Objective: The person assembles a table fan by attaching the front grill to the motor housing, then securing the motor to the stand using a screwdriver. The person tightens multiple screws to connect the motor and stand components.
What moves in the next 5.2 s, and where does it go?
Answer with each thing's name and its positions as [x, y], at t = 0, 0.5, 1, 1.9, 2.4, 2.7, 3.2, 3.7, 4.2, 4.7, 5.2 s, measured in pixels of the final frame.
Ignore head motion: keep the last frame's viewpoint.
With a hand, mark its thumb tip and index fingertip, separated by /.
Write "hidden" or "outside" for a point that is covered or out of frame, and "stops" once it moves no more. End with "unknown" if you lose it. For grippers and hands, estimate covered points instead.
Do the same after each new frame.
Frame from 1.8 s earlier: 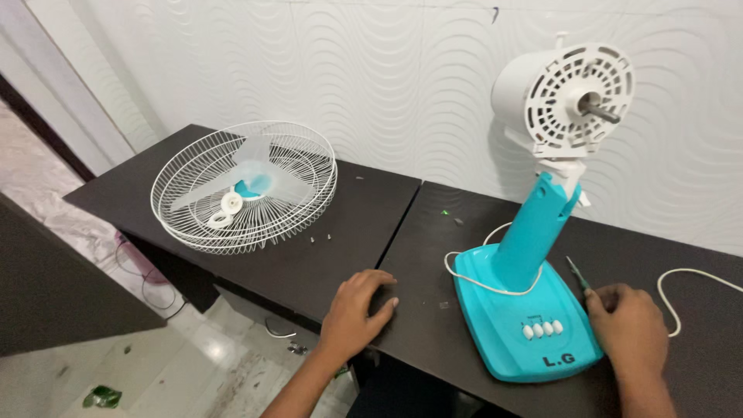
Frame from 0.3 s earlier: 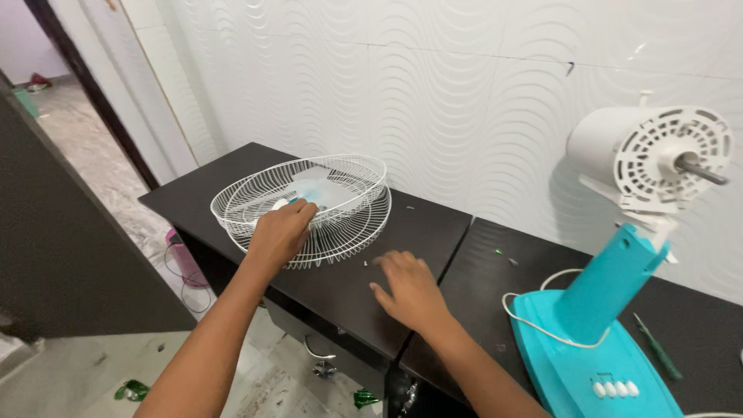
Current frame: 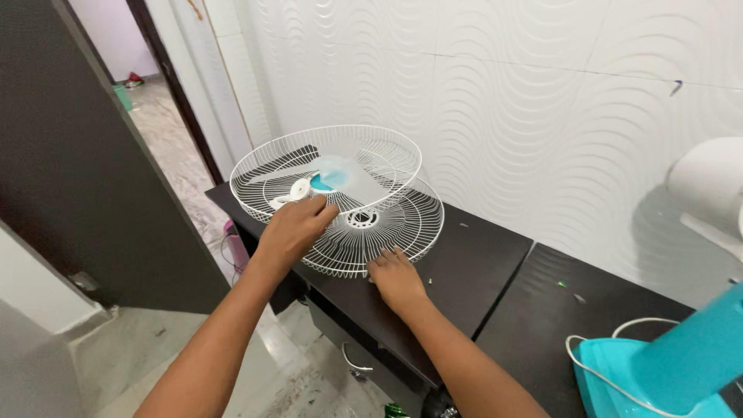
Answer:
turquoise table fan body with white motor: [702, 343] [702, 343] [702, 343] [702, 343] [702, 343] [702, 343] [702, 343] [702, 343] [737, 325] outside outside
white rear wire grill with ring hub: [363, 218] [396, 214] [505, 285] outside outside outside outside outside outside outside [631, 310]
white front wire grill with fan blade and nuts: [326, 179] [272, 176] [339, 217] [359, 226] stops
left hand: [320, 221]/[327, 211] [283, 216]/[281, 201] [348, 243]/[353, 233] [411, 173]/[526, 170] [597, 246]/[606, 212] [592, 236]/[584, 206] [579, 231]/[571, 200] [572, 231]/[564, 204] [599, 252]/[583, 225] [722, 400]/[654, 323] [593, 402]/[550, 347]
right hand: [373, 279]/[373, 270] [444, 300]/[437, 296] outside outside outside outside outside [740, 158]/outside outside outside [614, 311]/[609, 296]

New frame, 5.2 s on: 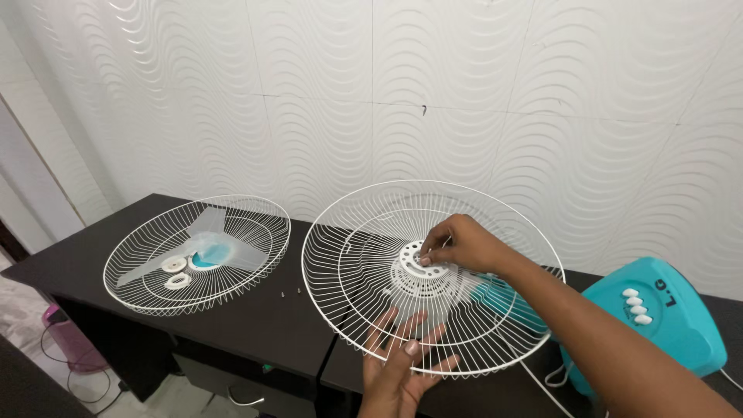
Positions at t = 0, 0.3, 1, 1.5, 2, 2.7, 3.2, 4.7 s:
turquoise table fan body with white motor: [511, 304] [509, 300] [521, 302] [524, 302] [522, 304] [521, 305] [523, 306] [529, 305]
white rear wire grill with ring hub: [425, 260] [418, 261] [420, 265] [422, 267] [422, 267] [420, 269] [421, 268] [292, 220]
left hand: [413, 334]/[391, 309] [415, 333]/[391, 312] [406, 337]/[393, 312] [424, 324]/[398, 270] [436, 323]/[413, 268] [435, 329]/[413, 271] [439, 327]/[416, 269] [211, 280]/[239, 260]
right hand: [424, 266]/[421, 256] [433, 263]/[425, 246] [481, 285]/[482, 243] [505, 276]/[498, 236] [544, 265]/[530, 236] [465, 287]/[459, 251] [467, 290]/[460, 260] [354, 261]/[336, 244]

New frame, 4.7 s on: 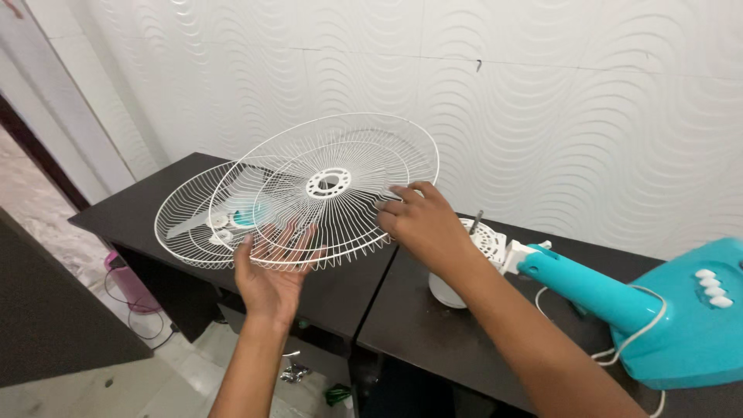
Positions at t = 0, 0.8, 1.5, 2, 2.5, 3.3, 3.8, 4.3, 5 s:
turquoise table fan body with white motor: [580, 286] [570, 277] [568, 229] [470, 225] [474, 221] [482, 230] [477, 235] [476, 236] [473, 240]
white rear wire grill with ring hub: [329, 183] [240, 208] stops
green screwdriver: hidden hidden hidden [580, 304] [580, 304] [557, 177] [542, 134] [534, 133] [516, 129]
left hand: [248, 238]/[274, 221] [246, 241]/[271, 257] [467, 224]/[420, 155] [443, 166]/[439, 88] [482, 186]/[441, 98] [486, 185]/[455, 102] [477, 183]/[448, 104] [478, 182]/[448, 102] [471, 185]/[446, 108]
right hand: [390, 228]/[373, 210] [527, 293]/[532, 247] [515, 235]/[539, 193] [442, 195]/[481, 185] [454, 215]/[485, 195] [555, 189]/[549, 180] [519, 130]/[514, 132] [509, 118]/[509, 125] [497, 122]/[512, 136]

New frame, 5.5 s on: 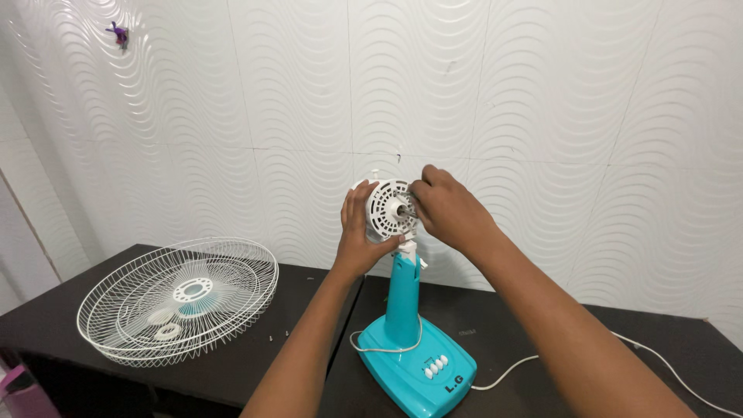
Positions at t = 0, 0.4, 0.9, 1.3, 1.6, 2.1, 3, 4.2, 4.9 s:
turquoise table fan body with white motor: [404, 282] [404, 282] [401, 276] [445, 275] [493, 293] [491, 305] [503, 310] [505, 302] [505, 301]
green screwdriver: [418, 195] [427, 190] hidden hidden hidden [499, 303] [459, 370] stops
left hand: [403, 243]/[375, 186] [402, 243]/[374, 185] [355, 201]/[333, 197] [363, 220]/[342, 213] [388, 271]/[369, 262] [416, 342]/[379, 275] [422, 343]/[421, 302] [431, 360]/[427, 306] [432, 361]/[430, 307]
right hand: [417, 201]/[415, 197] [424, 195]/[428, 193] [375, 301]/[414, 275] [439, 300]/[449, 273] [488, 313]/[489, 283] [492, 319]/[487, 290] [457, 380]/[460, 369] stops

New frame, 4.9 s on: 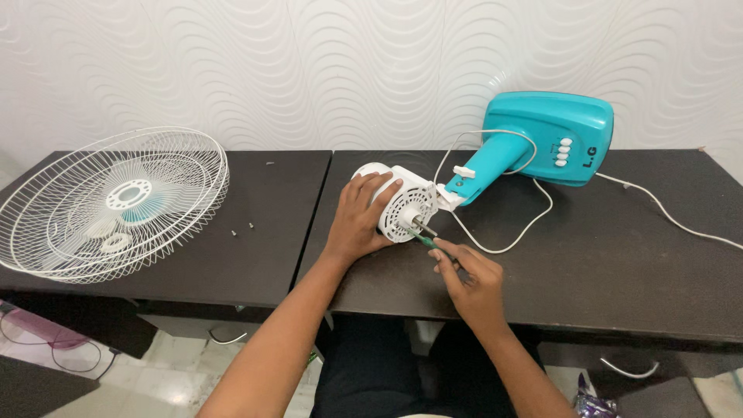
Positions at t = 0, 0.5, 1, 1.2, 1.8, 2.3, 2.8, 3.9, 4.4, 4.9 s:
green screwdriver: [432, 246] [433, 247] [431, 248] [427, 250] [425, 252] [425, 250] [421, 246] [419, 250] [422, 249] [420, 261]
left hand: [408, 237]/[401, 182] [409, 237]/[401, 182] [409, 236]/[402, 181] [409, 236]/[402, 182] [410, 234]/[404, 182] [411, 235]/[404, 182] [410, 236]/[405, 185] [410, 238]/[408, 186] [408, 225]/[416, 194] [409, 222]/[427, 205]
right hand: [436, 253]/[435, 239] [435, 255]/[435, 239] [438, 265]/[427, 245] [432, 263]/[428, 242] [421, 253]/[424, 242] [424, 247]/[423, 240] [419, 248]/[423, 241] [414, 255]/[419, 240] [415, 255]/[422, 245] [408, 261]/[421, 246]

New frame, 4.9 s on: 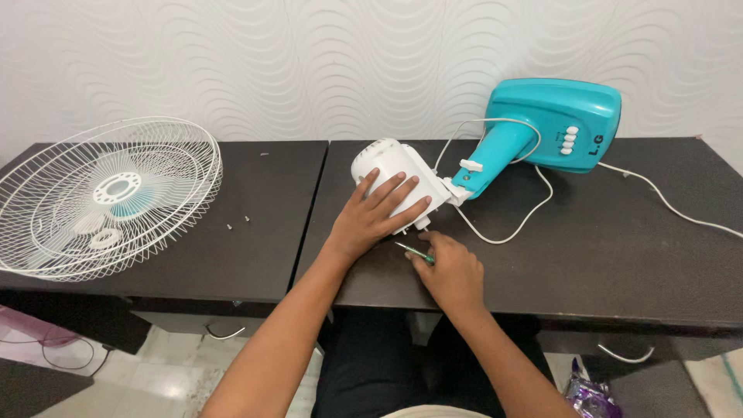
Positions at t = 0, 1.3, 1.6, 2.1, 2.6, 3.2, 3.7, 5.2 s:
green screwdriver: [423, 255] [408, 241] [404, 240] [402, 245] [401, 234] [358, 232] [371, 232] [501, 184]
small metal screw: hidden hidden hidden hidden [379, 223] [289, 229] [234, 235] [232, 238]
left hand: [411, 216]/[430, 199] [407, 216]/[426, 195] [406, 215]/[423, 191] [404, 214]/[415, 180] [376, 224]/[379, 198] [295, 227]/[294, 225] [237, 236]/[232, 232] [407, 205]/[355, 162]
right hand: [411, 256]/[423, 240] [406, 240]/[413, 228] [403, 238]/[411, 230] [402, 236]/[413, 229] [385, 226]/[377, 232] [340, 231]/[331, 236] [348, 230]/[339, 240] [483, 174]/[482, 186]

